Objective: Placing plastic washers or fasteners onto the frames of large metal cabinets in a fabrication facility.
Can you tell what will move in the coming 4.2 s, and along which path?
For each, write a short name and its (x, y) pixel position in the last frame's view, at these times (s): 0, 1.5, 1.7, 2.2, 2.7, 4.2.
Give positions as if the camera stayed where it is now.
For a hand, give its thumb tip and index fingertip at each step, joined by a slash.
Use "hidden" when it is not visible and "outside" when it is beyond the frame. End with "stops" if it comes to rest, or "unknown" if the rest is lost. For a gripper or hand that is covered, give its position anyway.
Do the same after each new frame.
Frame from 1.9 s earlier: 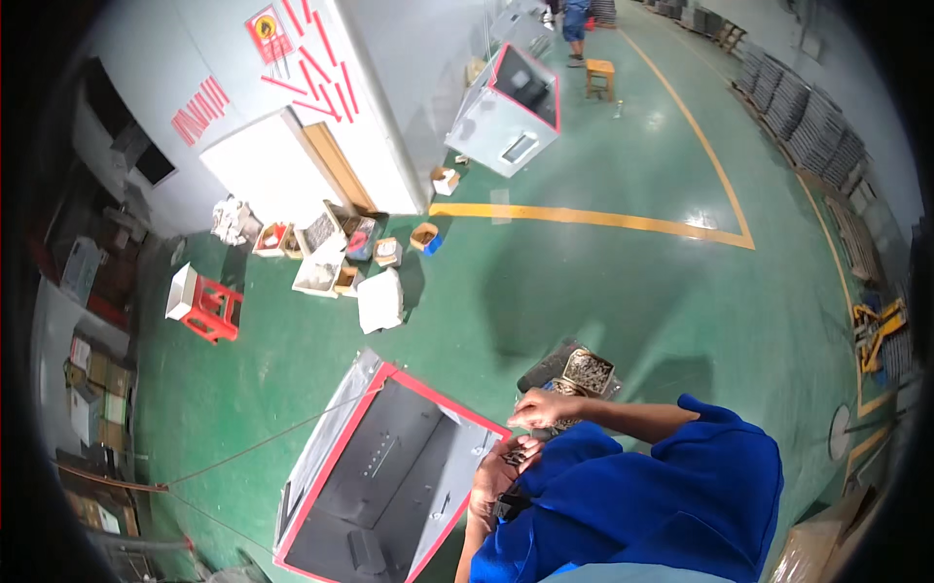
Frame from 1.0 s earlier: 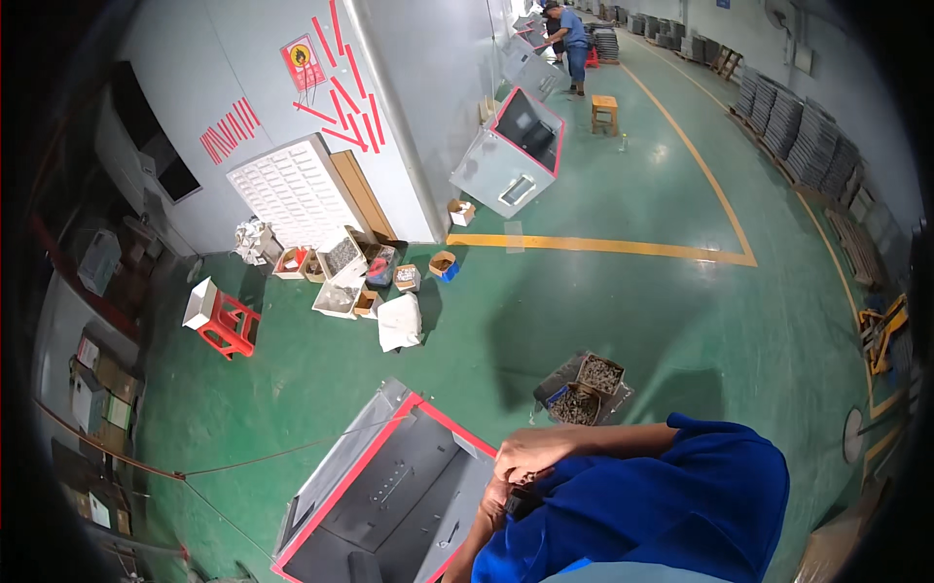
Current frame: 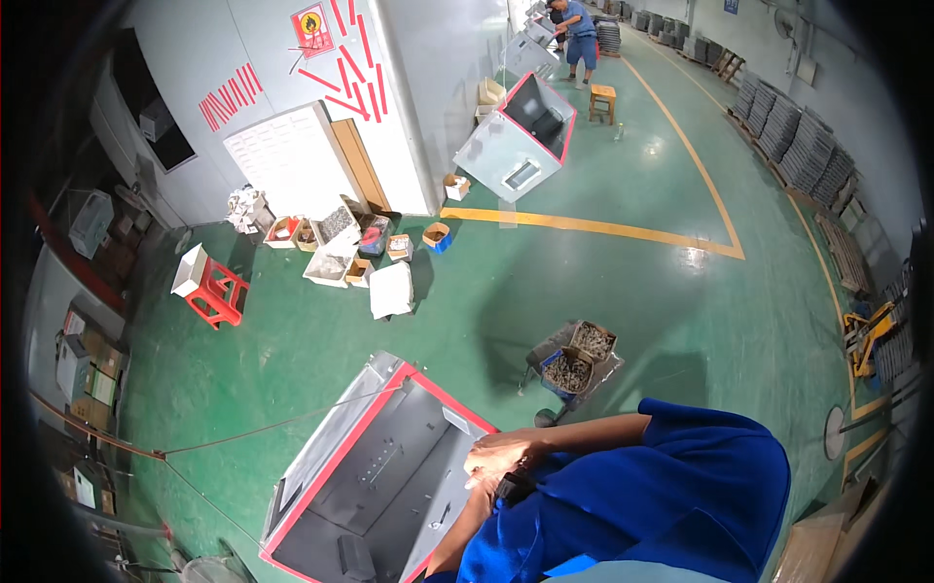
left hand: (488, 481)/(501, 487) (493, 444)/(509, 447) (489, 444)/(506, 448) (479, 441)/(501, 449) (479, 442)/(501, 449) (494, 441)/(508, 450)
right hand: (475, 486)/(490, 470) (503, 459)/(501, 440) (502, 460)/(495, 445) (504, 469)/(492, 458) (504, 467)/(498, 459) (506, 448)/(507, 443)

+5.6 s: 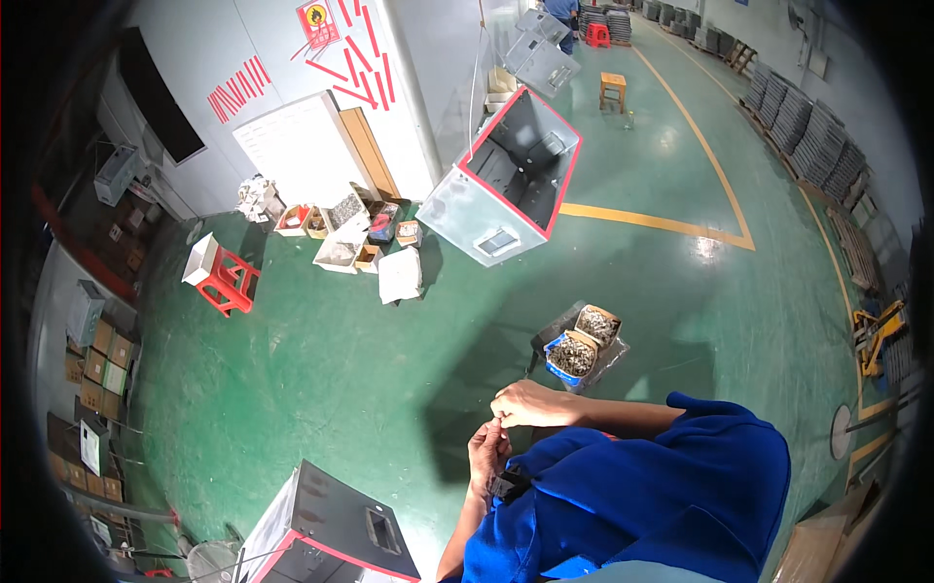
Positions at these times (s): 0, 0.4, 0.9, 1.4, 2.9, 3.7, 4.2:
handful of small dark fasteners: (499, 455) (497, 455) (498, 453) (496, 455) (500, 433) (511, 393) (517, 385)
left hand: (493, 420)/(501, 432) (486, 423)/(497, 431) (484, 422)/(501, 432) (484, 425)/(498, 433) (485, 405)/(504, 414) (497, 368)/(515, 379) (502, 361)/(520, 373)
right hand: (503, 422)/(507, 415) (496, 429)/(498, 421) (494, 431)/(495, 423) (493, 430)/(494, 424) (504, 406)/(501, 401) (513, 373)/(519, 364) (518, 362)/(524, 357)

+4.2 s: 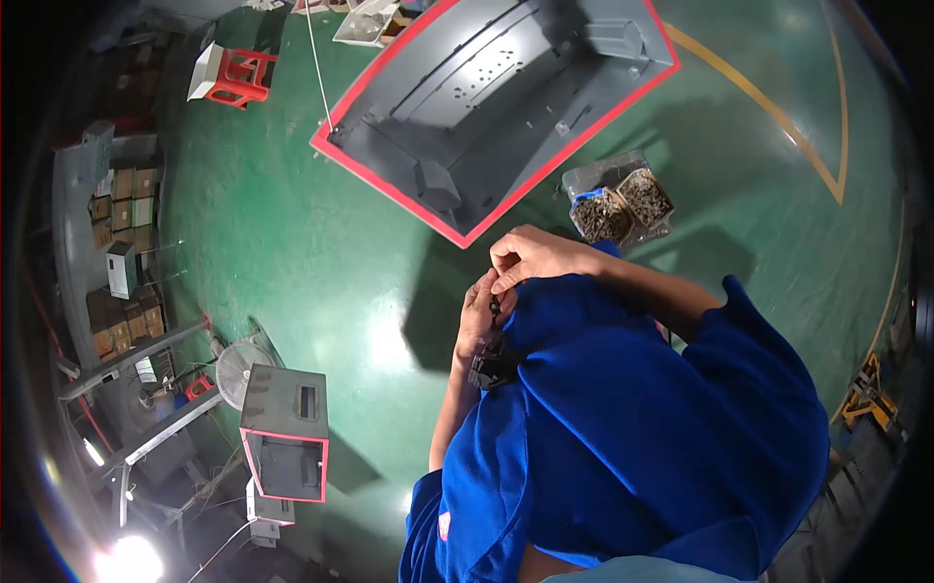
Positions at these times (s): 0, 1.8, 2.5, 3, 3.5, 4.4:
gray metal cabinet with red rim: (489, 105) (489, 105) (489, 105) (489, 105) (447, 156) (428, 203)
left hand: (487, 269)/(503, 292) (503, 257)/(523, 271) (505, 274)/(526, 285) (483, 285)/(502, 296) (431, 313)/(449, 332) (424, 277)/(441, 300)
right hand: (498, 293)/(513, 277) (519, 266)/(530, 251) (520, 283)/(529, 273) (494, 294)/(502, 288) (497, 245)/(500, 240) (612, 217)/(622, 215)

